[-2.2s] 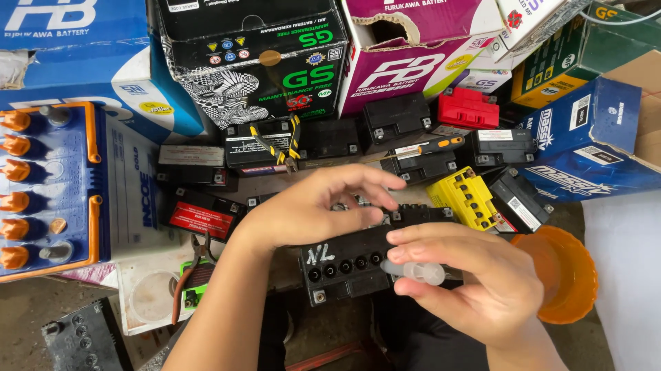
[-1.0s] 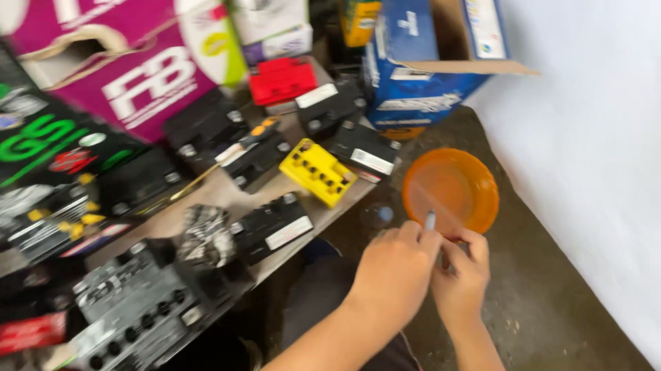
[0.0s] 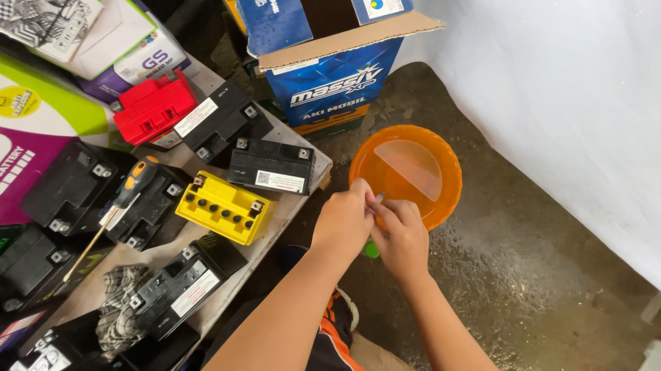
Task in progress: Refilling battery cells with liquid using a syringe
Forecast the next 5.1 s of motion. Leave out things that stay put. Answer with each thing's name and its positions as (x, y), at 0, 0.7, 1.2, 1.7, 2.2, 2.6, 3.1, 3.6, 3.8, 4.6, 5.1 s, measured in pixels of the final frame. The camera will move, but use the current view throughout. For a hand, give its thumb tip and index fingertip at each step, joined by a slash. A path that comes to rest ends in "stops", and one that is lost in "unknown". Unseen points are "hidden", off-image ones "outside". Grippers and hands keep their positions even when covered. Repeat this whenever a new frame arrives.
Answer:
clear plastic syringe: (376, 203) (376, 193) (374, 193) (372, 199) (373, 199) (373, 201) (373, 201) (403, 199) (417, 207) outside outside
left hand: (367, 217)/(366, 203) (373, 207)/(368, 195) (373, 204)/(366, 196) (373, 211)/(365, 198) (372, 212)/(365, 200) (372, 214)/(366, 203) (371, 218)/(367, 203) (367, 222)/(372, 191) (345, 243)/(365, 210) outside outside/(6, 365)
right hand: (372, 214)/(372, 204) (374, 209)/(372, 200) (375, 206)/(371, 200) (373, 204)/(372, 200) (375, 204)/(374, 197) (376, 206)/(373, 196) (375, 207)/(373, 197) (396, 203)/(402, 195) (405, 211)/(408, 197) outside outside

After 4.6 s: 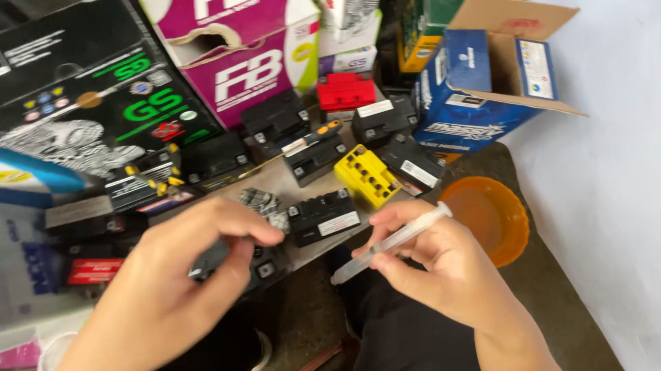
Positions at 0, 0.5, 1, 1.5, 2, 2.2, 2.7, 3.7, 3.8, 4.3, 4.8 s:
clear plastic syringe: (390, 243) (257, 219) (248, 223) (246, 245) (245, 253) (251, 253) (215, 255) (232, 249) (230, 250) (249, 249) (232, 252)
left hand: (248, 245)/(277, 238) (237, 225)/(252, 201) (236, 225)/(253, 196) (239, 226)/(258, 190) stops
right hand: (380, 258)/(373, 225) (248, 247)/(235, 215) (240, 246)/(226, 220) (237, 259)/(222, 249) (244, 268)/(219, 208) (246, 265)/(222, 233) (243, 263)/(180, 242) (247, 263)/(214, 231) (248, 262)/(212, 228) (248, 264)/(238, 249) (247, 263)/(222, 243)

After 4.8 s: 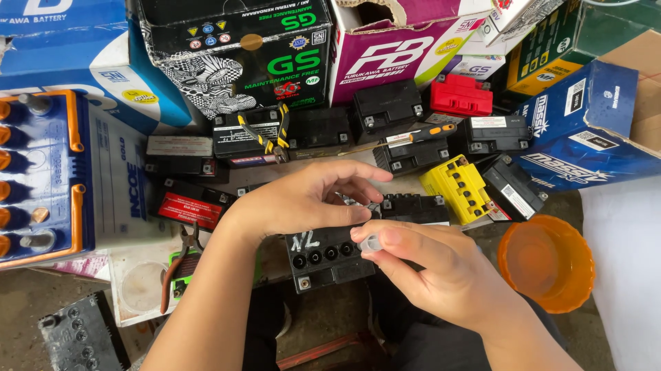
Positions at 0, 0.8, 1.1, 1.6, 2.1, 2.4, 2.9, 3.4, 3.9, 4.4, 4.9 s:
right hand: (370, 256)/(383, 235) (373, 255)/(377, 233) (370, 256)/(375, 231) (369, 255)/(376, 233) (370, 256)/(375, 238) (369, 255)/(375, 240) (370, 255)/(371, 241) (370, 255)/(369, 241) (369, 250)/(368, 232) (361, 262)/(369, 239) (369, 261)/(369, 232)

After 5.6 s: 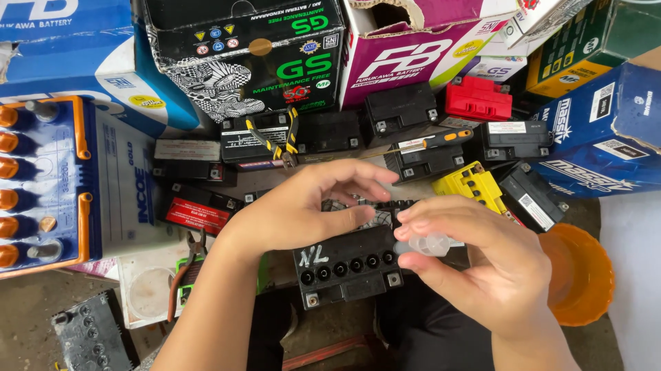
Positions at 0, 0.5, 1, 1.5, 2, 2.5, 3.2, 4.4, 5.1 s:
clear plastic syringe: (423, 245) (463, 232) (560, 285) (555, 288) (549, 274) (537, 268) (532, 264) (533, 269) (534, 271)
left hand: (373, 215)/(394, 182) (429, 224)/(453, 222) (571, 316)/(594, 310) (531, 299)/(538, 285) (529, 279)/(533, 281) (521, 273)/(522, 276) (527, 272)/(524, 272) (537, 274)/(534, 274) (537, 276)/(537, 280)
right hand: (400, 256)/(416, 229) (456, 225)/(461, 216) (535, 282)/(536, 273) (536, 290)/(552, 288) (534, 283)/(547, 280) (528, 275)/(538, 274) (525, 273)/(532, 269) (528, 270)/(533, 265) (528, 268)/(531, 265)

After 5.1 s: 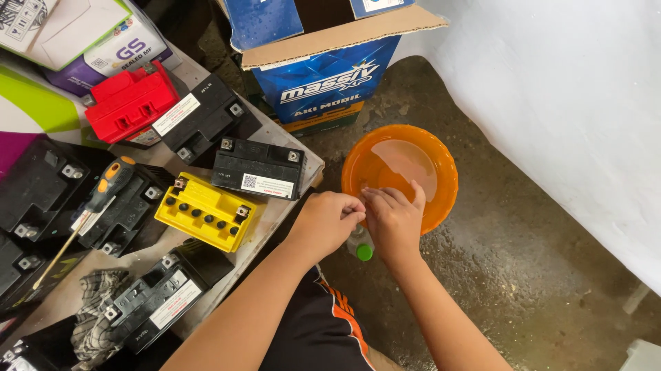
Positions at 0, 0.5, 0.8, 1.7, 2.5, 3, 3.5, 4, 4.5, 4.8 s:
clear plastic syringe: (365, 204) (364, 205) (364, 205) (405, 222) outside outside outside outside outside outside
left hand: (358, 215)/(364, 216) (360, 219)/(363, 218) (359, 221)/(363, 218) (314, 327)/(333, 302) outside outside outside outside outside outside
right hand: (366, 199)/(365, 195) (367, 196)/(365, 194) (365, 201)/(364, 196) (395, 227)/(400, 211) outside/(79, 365) outside outside outside outside outside

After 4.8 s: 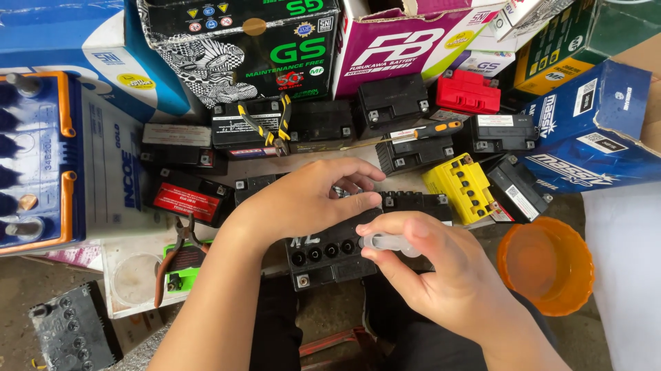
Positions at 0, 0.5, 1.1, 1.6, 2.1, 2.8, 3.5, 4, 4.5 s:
clear plastic syringe: (389, 243) (386, 240) (385, 238) (382, 238) (381, 238) (380, 238) (377, 239) stops
left hand: (377, 201)/(385, 184) (380, 212)/(391, 193) (382, 212)/(388, 191) (382, 214)/(388, 191) (382, 209)/(385, 225) (380, 212)/(389, 218) stops
right hand: (376, 252)/(410, 222) (373, 254)/(410, 222) (367, 254)/(408, 217) (368, 254)/(407, 217) (370, 253)/(399, 215) (371, 251)/(387, 215) (372, 251)/(382, 220) (372, 251)/(390, 229) (372, 251)/(388, 232)

